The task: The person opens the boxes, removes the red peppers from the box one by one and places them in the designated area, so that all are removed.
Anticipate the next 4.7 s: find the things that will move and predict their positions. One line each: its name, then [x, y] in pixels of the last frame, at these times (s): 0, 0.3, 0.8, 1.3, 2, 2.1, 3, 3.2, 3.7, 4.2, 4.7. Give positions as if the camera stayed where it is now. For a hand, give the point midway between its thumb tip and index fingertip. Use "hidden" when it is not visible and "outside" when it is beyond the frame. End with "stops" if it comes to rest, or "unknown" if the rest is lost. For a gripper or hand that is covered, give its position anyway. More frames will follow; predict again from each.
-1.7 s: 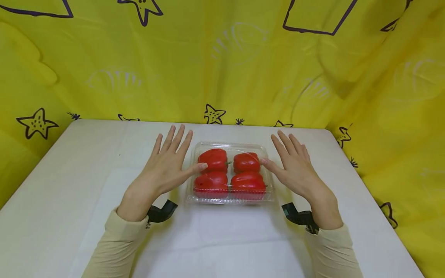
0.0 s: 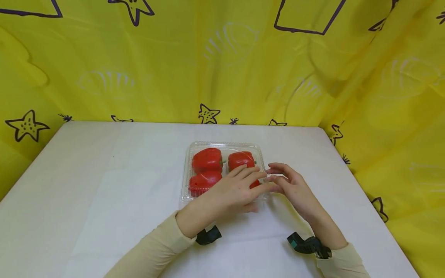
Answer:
left hand: [269, 198] [267, 196] [265, 197] [262, 193] [263, 191] [263, 191] [266, 188] [257, 185] [221, 174] [202, 180] [202, 179]
right hand: [274, 171] [270, 174] [271, 180] [270, 182] [270, 182] [270, 182] [273, 179] [272, 177] [271, 176] stops

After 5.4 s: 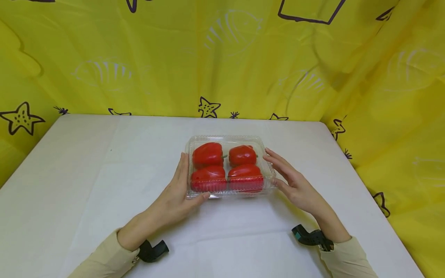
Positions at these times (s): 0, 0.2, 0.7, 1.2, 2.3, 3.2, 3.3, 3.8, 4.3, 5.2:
right hand: [271, 170] [272, 170] [272, 170] [271, 169] [275, 161] [277, 136] [276, 133] [276, 127] [273, 131] [268, 139]

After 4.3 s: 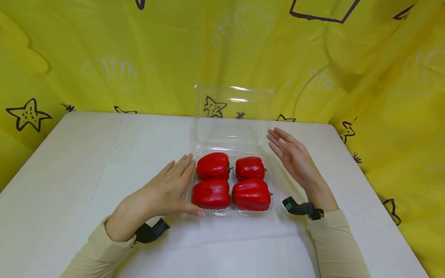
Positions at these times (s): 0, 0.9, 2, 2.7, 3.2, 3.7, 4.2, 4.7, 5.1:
right hand: [281, 133] [276, 141] [264, 162] [254, 186] [250, 192] [251, 192] [252, 191] [254, 191] [256, 192]

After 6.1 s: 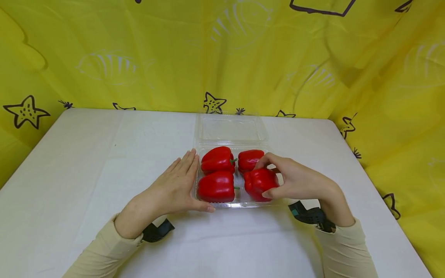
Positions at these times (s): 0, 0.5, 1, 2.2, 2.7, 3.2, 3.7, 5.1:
red bell pepper: [261, 185] [265, 180] [269, 176] [288, 147] [295, 140] [296, 141] [294, 145] [292, 143]
right hand: [265, 182] [270, 174] [272, 170] [291, 145] [297, 137] [298, 140] [296, 143] [295, 145]

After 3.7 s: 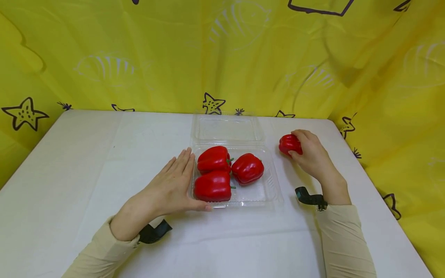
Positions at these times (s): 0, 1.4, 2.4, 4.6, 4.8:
right hand: [295, 143] [294, 145] [293, 145] [261, 154] [255, 160]

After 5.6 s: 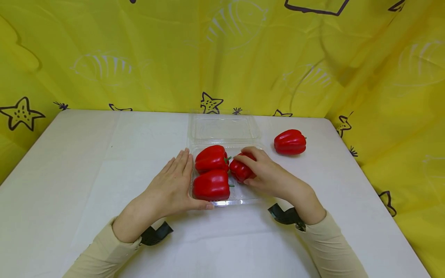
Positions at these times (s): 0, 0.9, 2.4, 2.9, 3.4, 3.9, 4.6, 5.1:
red bell pepper: [244, 167] [245, 170] [255, 162] [259, 158] [269, 151] [286, 145] [308, 137] [321, 132]
right hand: [243, 172] [243, 173] [253, 163] [257, 159] [268, 152] [284, 144] [307, 137] [321, 133]

